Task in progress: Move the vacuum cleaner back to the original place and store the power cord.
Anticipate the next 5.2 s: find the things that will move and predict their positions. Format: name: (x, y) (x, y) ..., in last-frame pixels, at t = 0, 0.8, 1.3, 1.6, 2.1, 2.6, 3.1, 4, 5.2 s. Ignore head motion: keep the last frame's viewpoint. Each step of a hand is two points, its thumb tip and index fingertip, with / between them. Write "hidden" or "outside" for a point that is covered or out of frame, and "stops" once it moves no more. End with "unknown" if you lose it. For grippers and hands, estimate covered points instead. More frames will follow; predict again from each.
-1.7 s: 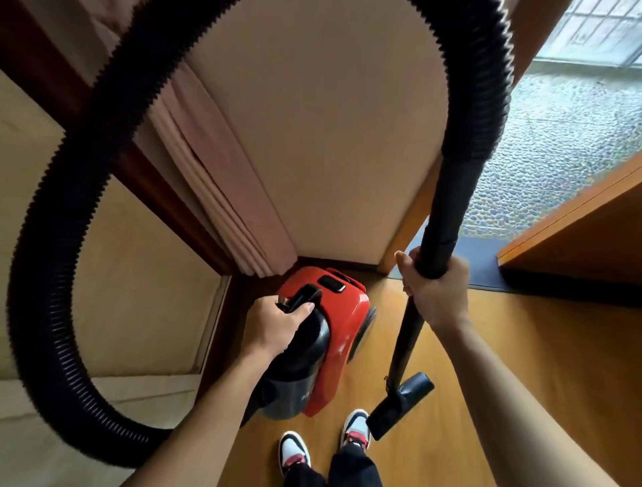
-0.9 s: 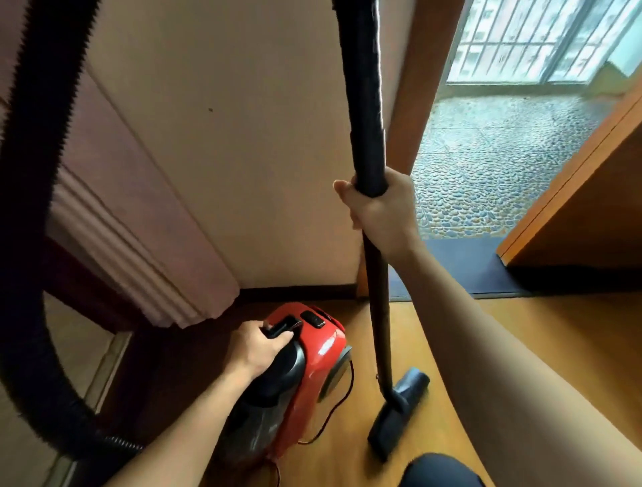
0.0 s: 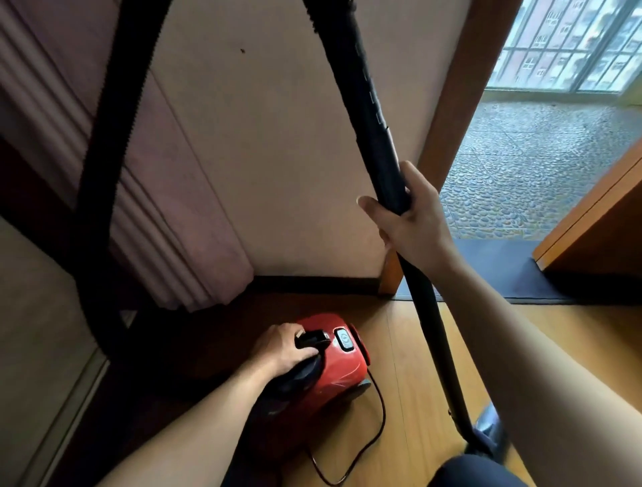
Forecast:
red and black canister vacuum cleaner: (311, 377) (299, 384) (299, 384) (299, 384) (299, 384) (301, 373) (294, 374) (303, 374) (319, 395)
black vacuum wand with hose and floor nozzle: (401, 216) (352, 180) (325, 205) (335, 217) (326, 225) (323, 227) (334, 231) (349, 232) (363, 226)
black power cord with plug: (371, 442) (374, 451) (363, 455) (348, 463) (342, 457) (223, 375) stops
left hand: (318, 351)/(300, 350) (324, 281)/(321, 267) (359, 259)/(350, 251) (345, 285)/(331, 269) (290, 347)/(288, 370) (297, 334)/(298, 356) (303, 323)/(280, 346) (311, 353)/(302, 339) (313, 332)/(281, 343)
right hand: (362, 198)/(392, 194) (310, 161)/(337, 153) (297, 224)/(302, 209) (306, 239)/(321, 236) (298, 229)/(308, 225) (294, 232)/(310, 229) (305, 237)/(327, 237) (319, 234)/(336, 235) (330, 222)/(347, 223)

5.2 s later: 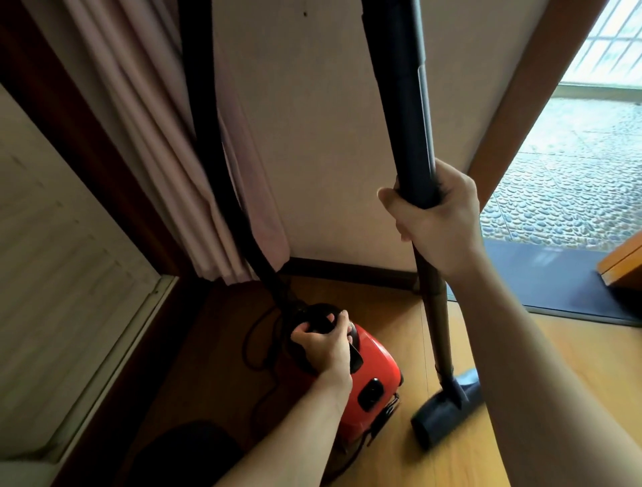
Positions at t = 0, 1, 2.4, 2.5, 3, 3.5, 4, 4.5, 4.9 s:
red and black canister vacuum cleaner: (349, 377) (314, 385) (324, 379) (328, 385) (328, 389) (323, 384) stops
black vacuum wand with hose and floor nozzle: (419, 196) (411, 166) (382, 194) (382, 196) (373, 212) (368, 212) (367, 210) (364, 195) (364, 195)
black power cord with plug: (251, 351) (251, 351) (251, 351) (251, 351) (251, 351) (331, 293) (334, 300) (340, 290) (394, 311)
left hand: (347, 314)/(312, 321) (337, 341)/(324, 333) (347, 331)/(341, 324) (350, 335)/(342, 329) (348, 330)/(341, 329) (330, 305)/(325, 302) (327, 306)/(326, 303) (350, 283)/(350, 280) (366, 283)/(370, 280)
right hand: (382, 190)/(401, 192) (374, 159)/(403, 139) (345, 201)/(355, 211) (347, 199)/(356, 208) (342, 218)/(351, 234) (343, 220)/(351, 230) (344, 233)/(352, 231) (349, 244)/(368, 219) (365, 295)/(378, 260)

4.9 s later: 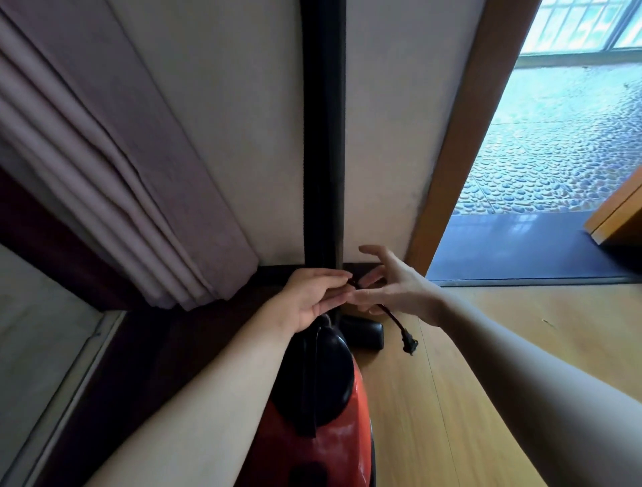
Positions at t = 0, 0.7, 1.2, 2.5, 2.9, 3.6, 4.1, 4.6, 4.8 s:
black power cord with plug: (385, 311) (350, 295) (334, 300) (273, 281) (249, 285) (197, 464) outside (287, 483) outside
left hand: (347, 283)/(352, 279) (288, 301)/(293, 272) (310, 303)/(318, 282) (293, 291)/(291, 289) (259, 291)/(249, 283) (199, 474)/outside outside (273, 454)/(271, 449) (284, 470)/(283, 453)
right hand: (347, 298)/(357, 253) (350, 298)/(352, 299) (331, 303)/(332, 300) (310, 306)/(332, 285) (310, 305)/(333, 282) (292, 341)/(305, 304) (332, 458)/(318, 407) outside/(288, 458) (272, 477)/(286, 448)

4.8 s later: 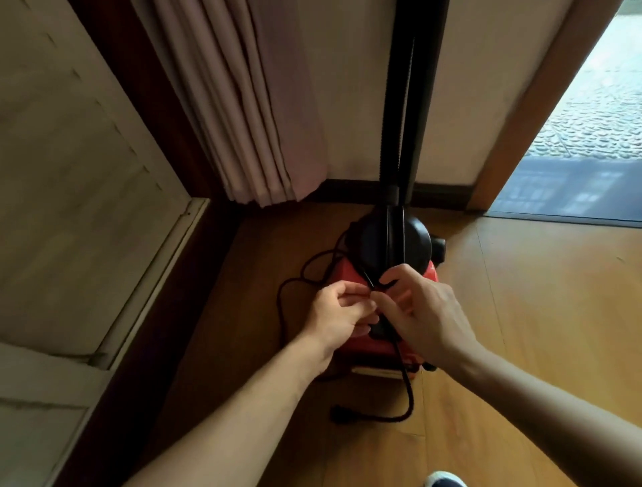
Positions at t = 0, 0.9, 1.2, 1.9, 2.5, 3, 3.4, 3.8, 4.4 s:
black power cord with plug: (386, 321) (339, 342) (330, 410) (308, 467) (308, 467) (308, 467) (309, 472) (302, 465) (341, 464)
left hand: (373, 303)/(371, 294) (329, 344)/(332, 343) (317, 386)/(321, 391) (362, 291)/(343, 260) (368, 328)/(362, 246) (340, 367)/(335, 288) (348, 388)/(358, 310) (356, 379)/(366, 297) (348, 385)/(365, 298)
right hand: (372, 295)/(380, 282) (355, 305)/(346, 306) (314, 321)/(315, 314) (377, 345)/(381, 348) (380, 339)/(407, 317) (384, 390)/(400, 396) (348, 403)/(365, 389) (341, 390)/(343, 391) (424, 363)/(423, 388)

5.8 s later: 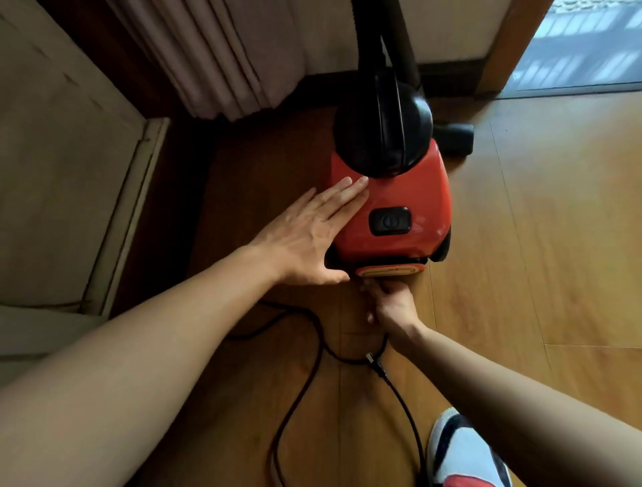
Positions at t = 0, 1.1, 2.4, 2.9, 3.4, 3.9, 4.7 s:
black power cord with plug: (323, 346) (391, 356) (394, 360) (406, 376) (407, 374) (336, 375) (395, 361)
left hand: (351, 280)/(364, 188) (331, 252)/(366, 195) (361, 271)/(366, 190) (362, 271)/(364, 190) (354, 255)/(367, 187) (370, 267)/(373, 188) (361, 283)/(372, 188)
right hand: (368, 278)/(362, 292) (439, 263)/(411, 271) (389, 282)/(389, 297) (438, 268)/(450, 280) (412, 261)/(388, 278) (344, 266)/(319, 285) (462, 298)/(453, 307)

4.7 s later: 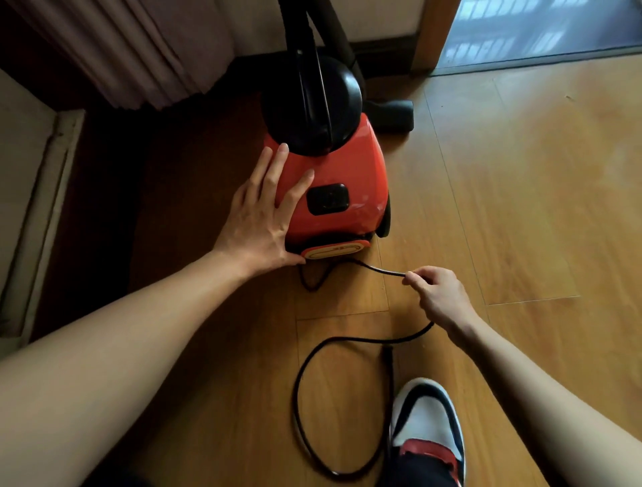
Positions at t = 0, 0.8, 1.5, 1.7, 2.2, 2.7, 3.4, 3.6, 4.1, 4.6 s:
black power cord with plug: (346, 339) (333, 318) (324, 333) (291, 333) (273, 296) (268, 290) (194, 307) (176, 335) (216, 333) (317, 346)
left hand: (308, 267)/(306, 169) (309, 266)/(305, 170) (308, 263)/(306, 169) (306, 256)/(308, 169) (295, 226)/(308, 168) (301, 229)/(309, 168) (299, 219)/(309, 168) (297, 223)/(308, 168) (288, 229)/(306, 171) (289, 230)/(306, 171)
right hand: (407, 272)/(401, 281) (367, 260)/(379, 250) (394, 226)/(383, 242) (358, 229)/(341, 244) (368, 259)/(348, 248) (365, 231)/(345, 237) (304, 238)/(278, 252) (296, 241)/(271, 264) (308, 261)/(300, 277) (348, 251)/(349, 258)

